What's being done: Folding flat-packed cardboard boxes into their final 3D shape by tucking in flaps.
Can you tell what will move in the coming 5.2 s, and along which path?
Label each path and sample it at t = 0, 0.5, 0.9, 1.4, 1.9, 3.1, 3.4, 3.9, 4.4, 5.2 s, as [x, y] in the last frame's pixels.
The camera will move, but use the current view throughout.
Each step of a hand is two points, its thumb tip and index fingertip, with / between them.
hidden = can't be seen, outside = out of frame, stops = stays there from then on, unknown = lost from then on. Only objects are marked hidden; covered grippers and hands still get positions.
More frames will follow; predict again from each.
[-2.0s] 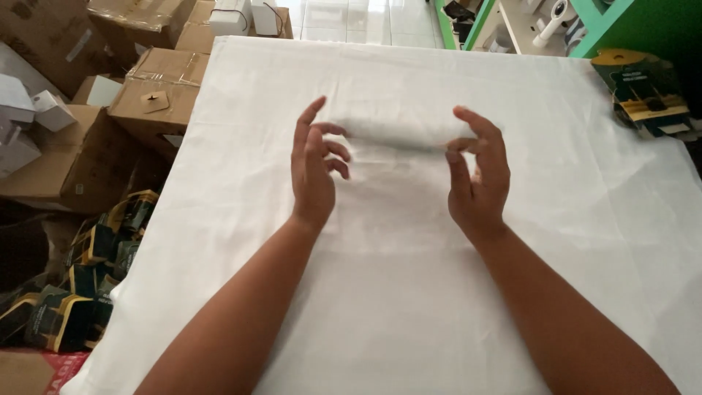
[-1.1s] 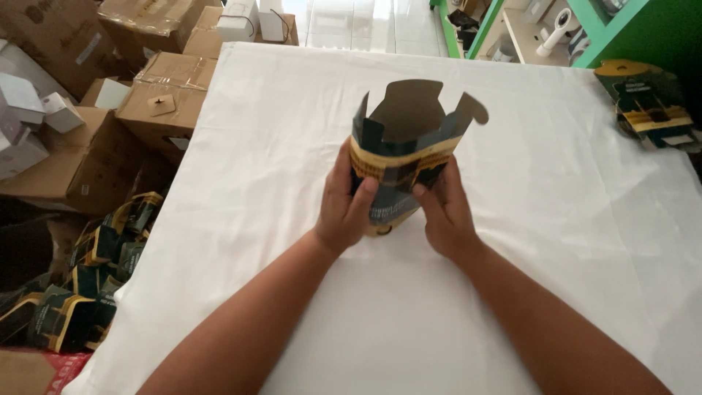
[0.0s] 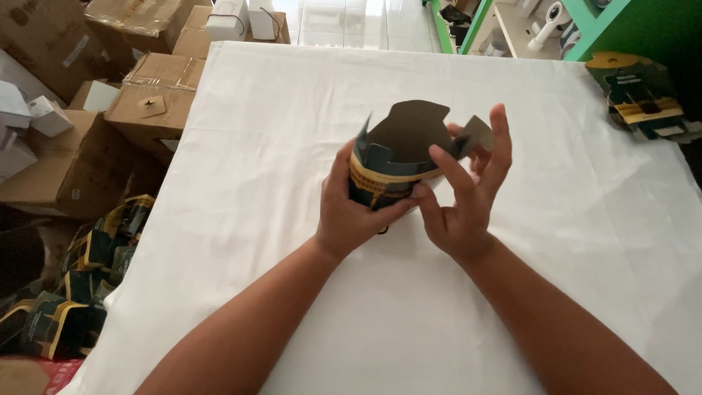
green and yellow cardboard gift box: [404, 165] [413, 180] [418, 186] [403, 185] [400, 176] [410, 173] [411, 167] [405, 167] [403, 181] [402, 180]
left hand: [417, 204]/[365, 135] [382, 195]/[395, 167] [382, 194]/[402, 185] [365, 196]/[386, 178] [395, 205]/[408, 165] [378, 212]/[396, 199] [390, 209]/[401, 197] [372, 182]/[363, 145] [414, 229]/[416, 204] [412, 224]/[417, 206]
right hand: [416, 184]/[441, 149] [429, 192]/[431, 160] [426, 198]/[418, 177] [434, 201]/[433, 178] [440, 204]/[463, 163] [417, 210]/[405, 204] [432, 209]/[435, 192] [441, 175]/[445, 156] [439, 206]/[435, 191] [440, 213]/[428, 201]

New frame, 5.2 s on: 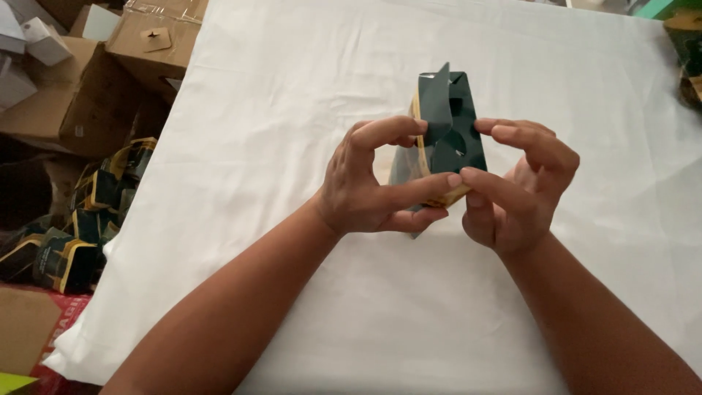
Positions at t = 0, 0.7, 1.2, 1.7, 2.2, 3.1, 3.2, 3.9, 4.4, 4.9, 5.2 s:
green and yellow cardboard gift box: [439, 145] [460, 117] [447, 117] [458, 125] [454, 125] [436, 125] [434, 125] [424, 119] stops
left hand: [444, 198]/[453, 177] [423, 144]/[425, 122] [424, 141]/[422, 129] [423, 148]/[430, 136] [420, 147]/[429, 133] [432, 148]/[429, 132] [432, 149]/[432, 131] [435, 144]/[430, 147] [413, 137]/[408, 104] [398, 131]/[379, 100] [400, 129]/[378, 90]
right hand: [480, 188]/[467, 173] [436, 219]/[426, 160] [444, 141]/[456, 132] [469, 132]/[460, 135] [459, 143]/[461, 145] [459, 129]/[467, 111] [458, 129]/[465, 110] [442, 146]/[441, 125] [449, 139]/[461, 119] [466, 141]/[490, 113] [465, 138]/[477, 114]

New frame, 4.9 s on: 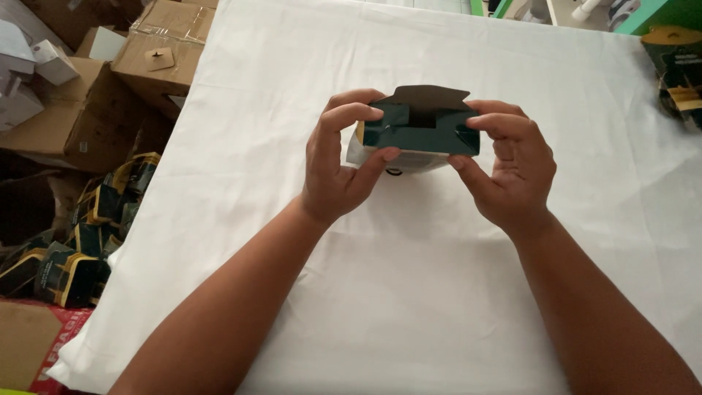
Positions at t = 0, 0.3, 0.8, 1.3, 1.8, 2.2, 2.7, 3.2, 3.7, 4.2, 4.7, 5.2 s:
green and yellow cardboard gift box: [417, 132] [417, 129] [421, 137] [446, 163] [423, 139] [435, 150] [433, 148] [433, 152] [416, 132] [427, 140] [428, 138] [419, 122]
left hand: [391, 144]/[372, 116] [392, 142]/[371, 107] [433, 208]/[414, 126] [451, 244]/[453, 185] [423, 202]/[415, 140] [438, 215]/[428, 172] [438, 215]/[427, 176] [437, 217]/[425, 178] [434, 181]/[405, 141] [410, 169]/[391, 109] [408, 172]/[392, 116] [407, 139]/[395, 107]
right hand: [456, 152]/[477, 126] [454, 149]/[464, 127] [446, 181]/[447, 140] [499, 143]/[491, 133] [451, 168]/[459, 101] [440, 159]/[457, 133] [454, 141]/[461, 128] [457, 140]/[452, 135] [408, 179]/[466, 97] [439, 169]/[501, 111] [441, 172]/[499, 128] [466, 146]/[472, 130]

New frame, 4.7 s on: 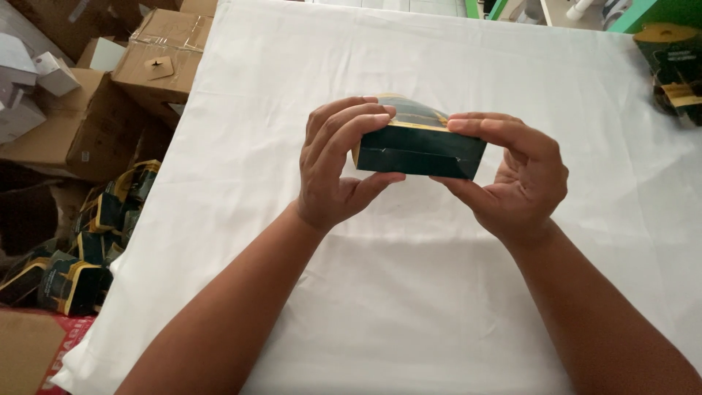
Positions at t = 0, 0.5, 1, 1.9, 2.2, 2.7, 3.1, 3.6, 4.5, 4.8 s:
green and yellow cardboard gift box: [419, 140] [411, 125] [430, 64] [425, 137] [420, 139] [425, 137] [422, 134] [406, 132] [432, 156] [423, 154]
left hand: [401, 175]/[384, 120] [400, 142]/[387, 111] [400, 144]/[368, 107] [430, 181]/[376, 93] [425, 167]/[414, 126] [405, 147]/[410, 129] [401, 143]/[384, 133] [373, 139]/[385, 111] [413, 161]/[413, 140] [406, 153]/[404, 140]
right hand: [433, 174]/[489, 129] [457, 148]/[463, 132] [460, 132]/[448, 116] [465, 144]/[509, 98] [457, 146]/[464, 111] [447, 152]/[452, 120] [444, 146]/[472, 123] [416, 203]/[460, 127] [472, 143]/[459, 135] [459, 148]/[446, 142]

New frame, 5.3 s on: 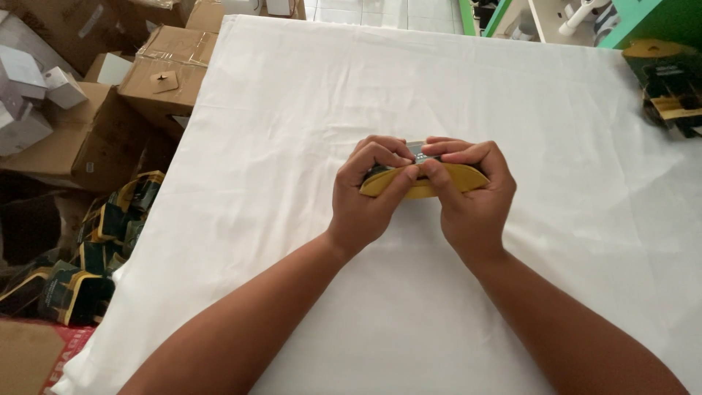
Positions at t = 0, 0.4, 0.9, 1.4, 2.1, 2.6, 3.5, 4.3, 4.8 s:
green and yellow cardboard gift box: [422, 173] [410, 168] [411, 168] [425, 156] [402, 161] [412, 167] [429, 158] [418, 163] outside
left hand: [414, 168]/[406, 170] [383, 145]/[390, 155] [352, 138]/[394, 146] [412, 168]/[398, 138] [416, 182]/[401, 155] [387, 170]/[379, 147] [426, 176]/[382, 113] [397, 170]/[388, 137] outside
right hand: [428, 159]/[447, 166] [463, 153]/[426, 147] [443, 154]/[426, 150] [466, 135]/[443, 141] [426, 158]/[425, 159] [461, 90]/[469, 54] [451, 168]/[451, 140] [448, 158]/[441, 162] [445, 161]/[428, 154]

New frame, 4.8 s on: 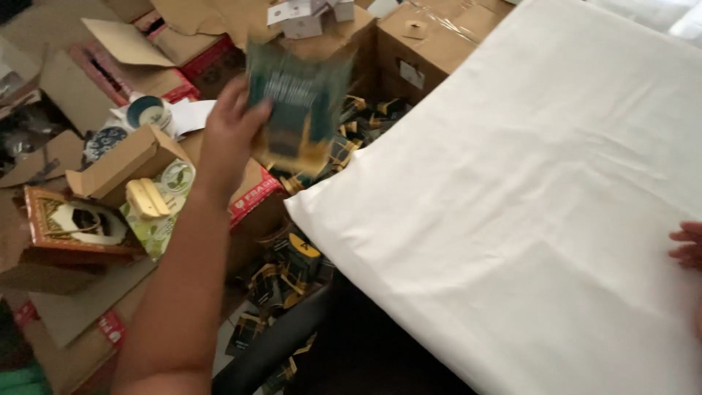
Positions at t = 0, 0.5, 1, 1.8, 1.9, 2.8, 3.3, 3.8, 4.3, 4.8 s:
left hand: [271, 108]/[259, 82] [272, 196]/[270, 178] [527, 122]/[530, 100] [687, 246]/[695, 228] [688, 247]/[695, 229] outside [665, 128]/[677, 113] [667, 155]/[685, 148] [688, 158]/[697, 154] outside
right hand: outside/[676, 221] outside/[677, 230] [688, 229]/[656, 226] outside outside outside outside outside outside outside

